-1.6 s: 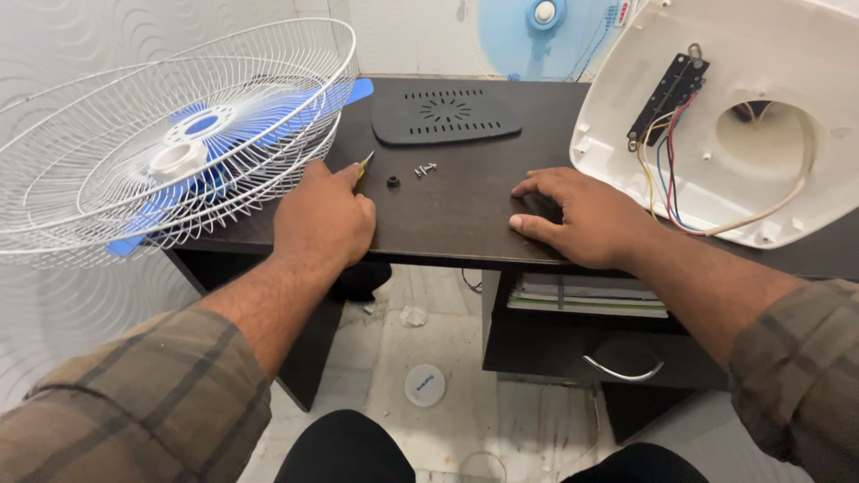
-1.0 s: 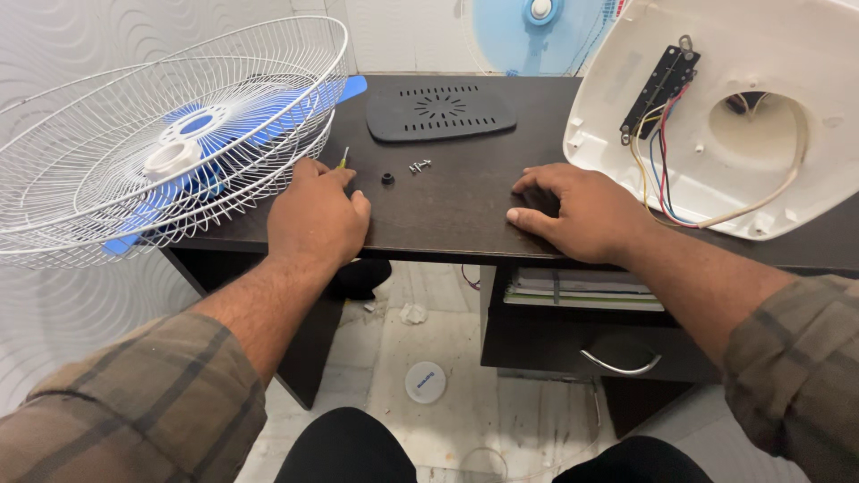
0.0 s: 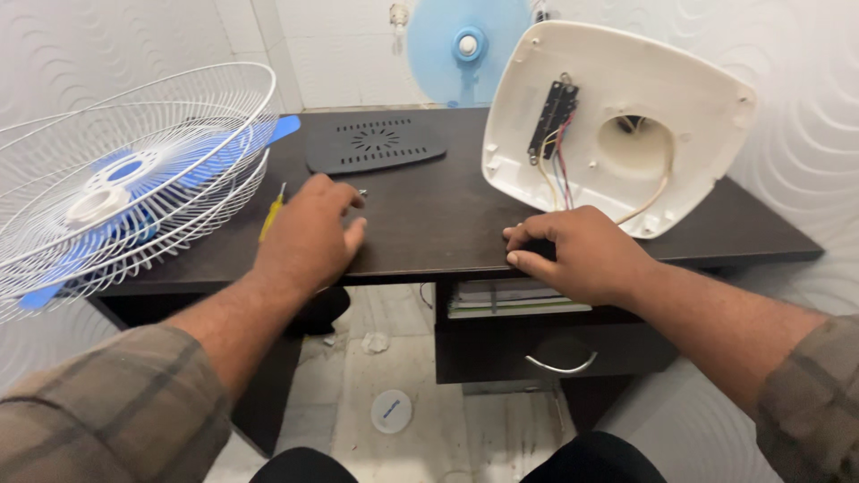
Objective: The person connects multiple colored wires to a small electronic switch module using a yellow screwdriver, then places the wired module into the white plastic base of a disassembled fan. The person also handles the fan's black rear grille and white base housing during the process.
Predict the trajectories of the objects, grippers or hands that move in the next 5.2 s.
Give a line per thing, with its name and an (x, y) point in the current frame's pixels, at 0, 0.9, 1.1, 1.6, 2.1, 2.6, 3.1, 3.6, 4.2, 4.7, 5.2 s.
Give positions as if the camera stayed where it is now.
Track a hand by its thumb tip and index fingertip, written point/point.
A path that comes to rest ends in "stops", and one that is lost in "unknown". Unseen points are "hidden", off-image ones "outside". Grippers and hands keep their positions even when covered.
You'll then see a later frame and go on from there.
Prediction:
white plastic fan base: (615, 127) (615, 127) (609, 109) (604, 112) (604, 107) (602, 111) (609, 111) (607, 109) (611, 116) (617, 128) (617, 128)
bundle of colored wires: (562, 185) (562, 185) (562, 185) (577, 195) (576, 184) (579, 167) (555, 188) stops
left hand: (363, 225)/(358, 207) (538, 203)/(524, 199) (557, 185)/(552, 198) (585, 181)/(576, 195) (570, 180)/(572, 186) (564, 156)/(565, 163) (480, 176)/(442, 138) (492, 189)/(465, 148) (478, 193)/(462, 173) (386, 208)/(379, 204) (358, 234)/(340, 182)
right hand: (516, 259)/(515, 247) (658, 190)/(716, 182) (645, 175)/(669, 161) (640, 164)/(641, 176) (650, 160)/(630, 172) (611, 184)/(621, 165) (619, 191)/(634, 174) (626, 189)/(636, 173) (634, 180)/(662, 169) (692, 164)/(735, 177) (711, 131)/(776, 111)

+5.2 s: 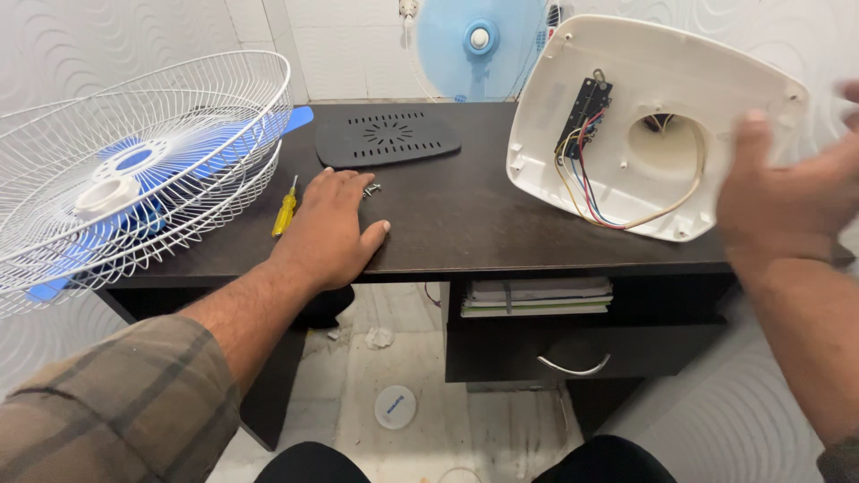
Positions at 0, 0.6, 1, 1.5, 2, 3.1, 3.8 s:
black vented cover plate: (388, 136) (388, 136) (388, 136) (381, 126) (395, 133) (421, 150) (439, 173)
left hand: (382, 227)/(365, 175) (387, 224)/(378, 176) (385, 213)/(362, 154) (446, 186)/(415, 131) (469, 212)/(429, 150) (444, 206)/(424, 194) (426, 225)/(405, 226)
right hand: (750, 126)/(822, 106) (476, 232)/(485, 200) (475, 223)/(498, 197) (469, 221)/(498, 198) (470, 218)/(500, 197) (477, 216)/(505, 195) (480, 228)/(504, 199)

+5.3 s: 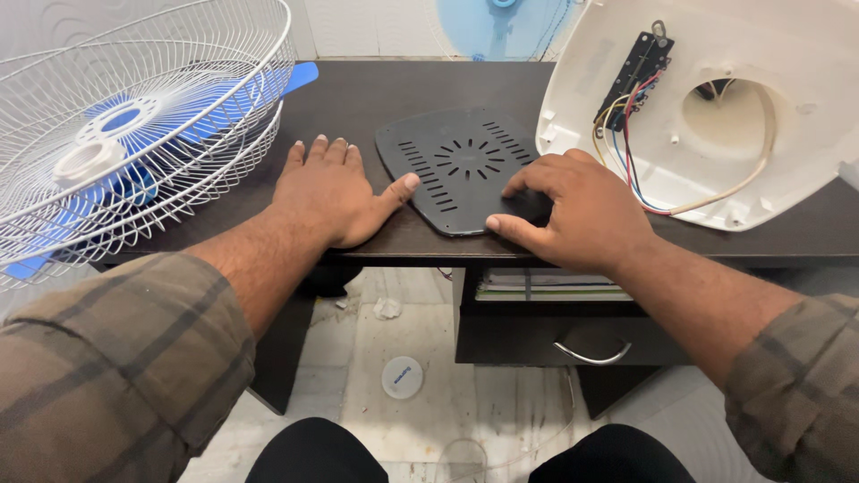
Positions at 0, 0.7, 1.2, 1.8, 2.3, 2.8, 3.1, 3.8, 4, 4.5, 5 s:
black vented cover plate: (468, 160) (468, 160) (481, 178) (494, 184) (465, 175) (466, 252) (503, 267) (576, 200) (602, 173) (649, 133) (648, 127)
left hand: (411, 181)/(346, 144) (451, 203)/(424, 146) (441, 176)/(416, 157) (415, 164)/(394, 142) (432, 177)/(435, 175) (403, 211)/(427, 196) (438, 187)/(451, 172) (491, 153)/(503, 128) (512, 118)/(521, 80) (520, 141)/(516, 137) (535, 121)/(535, 97)
right hand: (494, 225)/(516, 197) (496, 232)/(523, 201) (496, 269)/(499, 203) (570, 246)/(537, 222) (524, 258)/(512, 213) (584, 165)/(595, 160) (585, 209)/(564, 206) (660, 259)/(665, 213) (684, 236)/(694, 194) (745, 182)/(775, 162) (725, 192)/(771, 159)

